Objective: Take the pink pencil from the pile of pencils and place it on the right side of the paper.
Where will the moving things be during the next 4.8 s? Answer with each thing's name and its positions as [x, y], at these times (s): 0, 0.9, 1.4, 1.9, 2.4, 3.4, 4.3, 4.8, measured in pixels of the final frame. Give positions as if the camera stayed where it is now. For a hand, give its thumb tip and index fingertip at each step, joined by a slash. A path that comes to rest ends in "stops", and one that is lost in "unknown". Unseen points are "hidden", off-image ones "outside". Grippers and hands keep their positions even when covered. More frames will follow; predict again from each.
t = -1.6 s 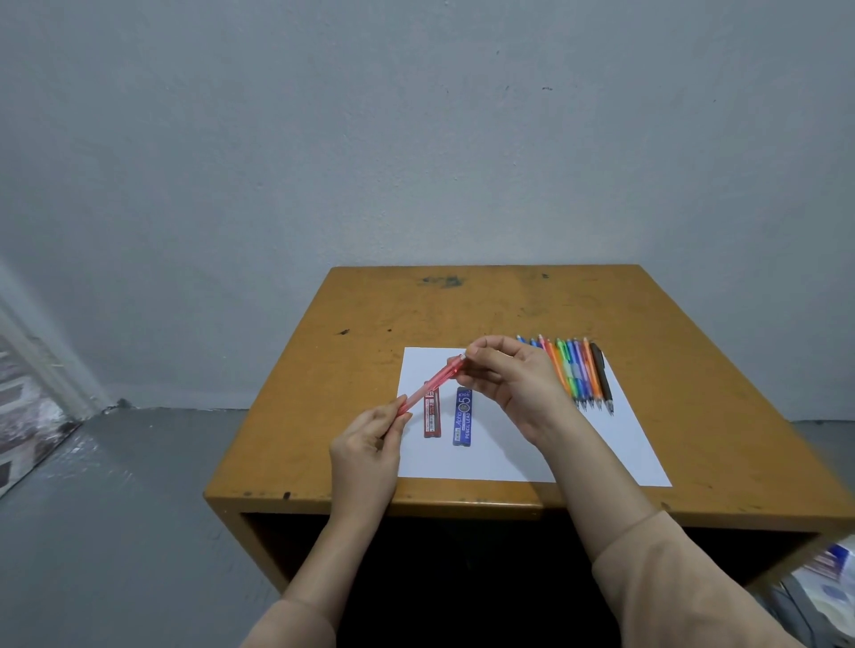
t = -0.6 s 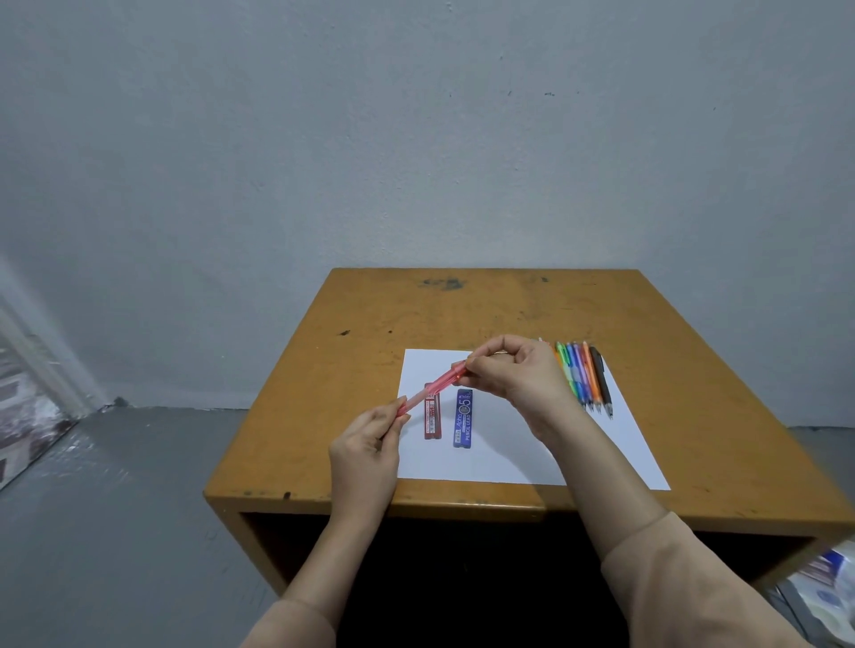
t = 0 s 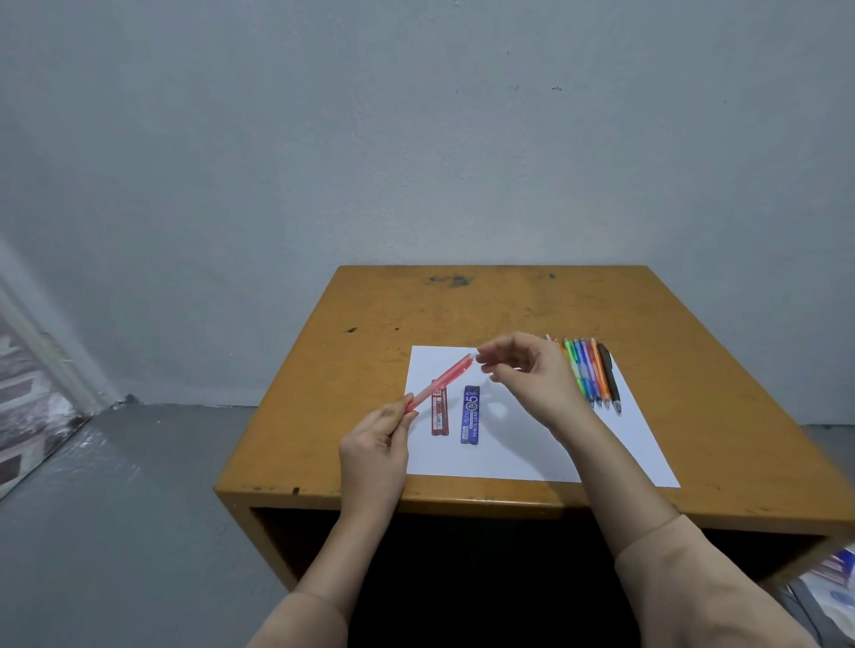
pink mechanical pencil: [438, 383] [441, 382] [444, 381] [443, 382] [443, 383] [486, 374] [511, 392] [513, 392]
left hand: [408, 416]/[406, 395] [410, 418]/[409, 396] [411, 419]/[411, 398] [411, 420]/[410, 397] [411, 421]/[411, 400] [468, 418]/[463, 415] [425, 399]/[474, 434] [427, 398]/[476, 436]
right hand: [497, 367]/[480, 354] [491, 368]/[482, 361] [488, 356]/[486, 341] [487, 353]/[483, 338] [480, 357]/[477, 344] [517, 319]/[493, 330] [545, 343]/[544, 374] [545, 344]/[544, 374]

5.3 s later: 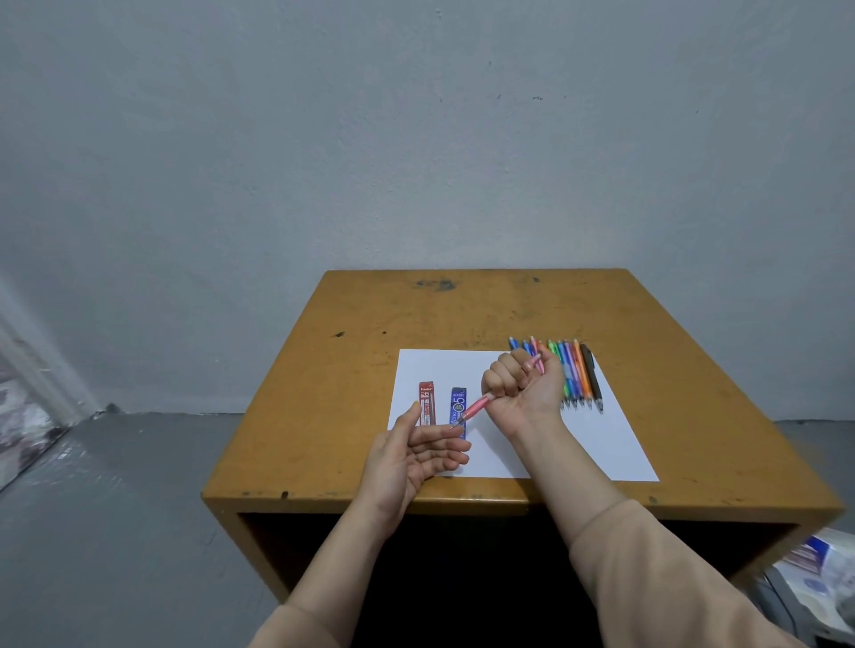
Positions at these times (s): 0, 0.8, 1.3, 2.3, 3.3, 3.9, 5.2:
pink mechanical pencil: [498, 390] [489, 363] [503, 354] [518, 371] [518, 371] [518, 371] hidden
red pencil lead case: [426, 406] [426, 406] [426, 406] [426, 406] [426, 406] [425, 406] [424, 388]
left hand: [417, 402]/[461, 435] [465, 408]/[467, 394] [421, 398]/[416, 380] [404, 403]/[390, 382] [428, 415]/[422, 393] [425, 413]/[423, 395] [539, 382]/[551, 365]
right hand: [532, 342]/[528, 373] [501, 330]/[509, 299] [497, 331]/[508, 299] [504, 352]/[513, 333] [446, 421]/[451, 389] [437, 411]/[440, 384] [570, 363]/[565, 349]

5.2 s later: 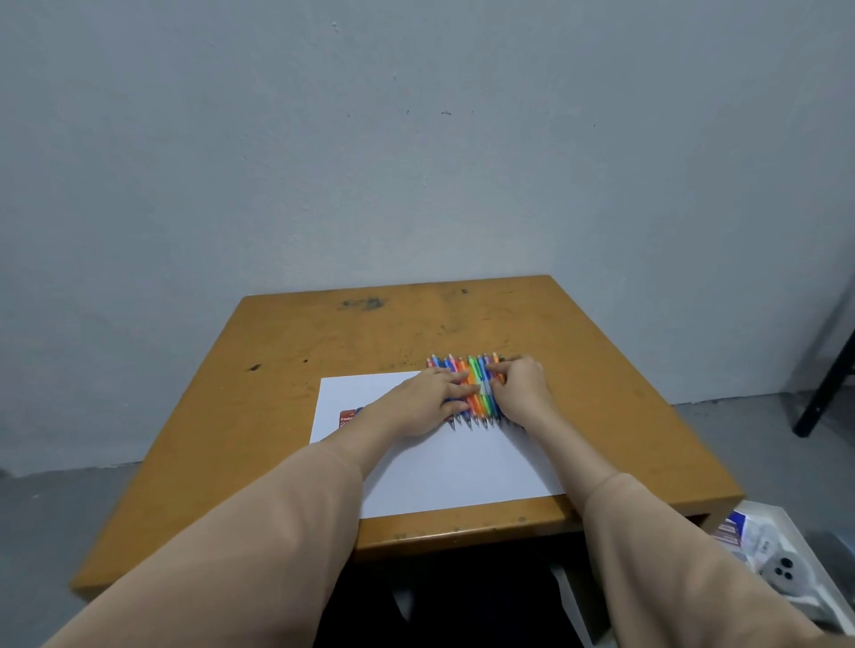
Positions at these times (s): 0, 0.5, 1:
bunch of colorful mechanical pencils: [474, 387] [428, 422] [390, 440]
left hand: [466, 399]/[477, 380] [418, 428]/[437, 406] [391, 440]/[413, 413]
right hand: [495, 376]/[491, 362] [456, 393]/[457, 378] [426, 401]/[429, 383]

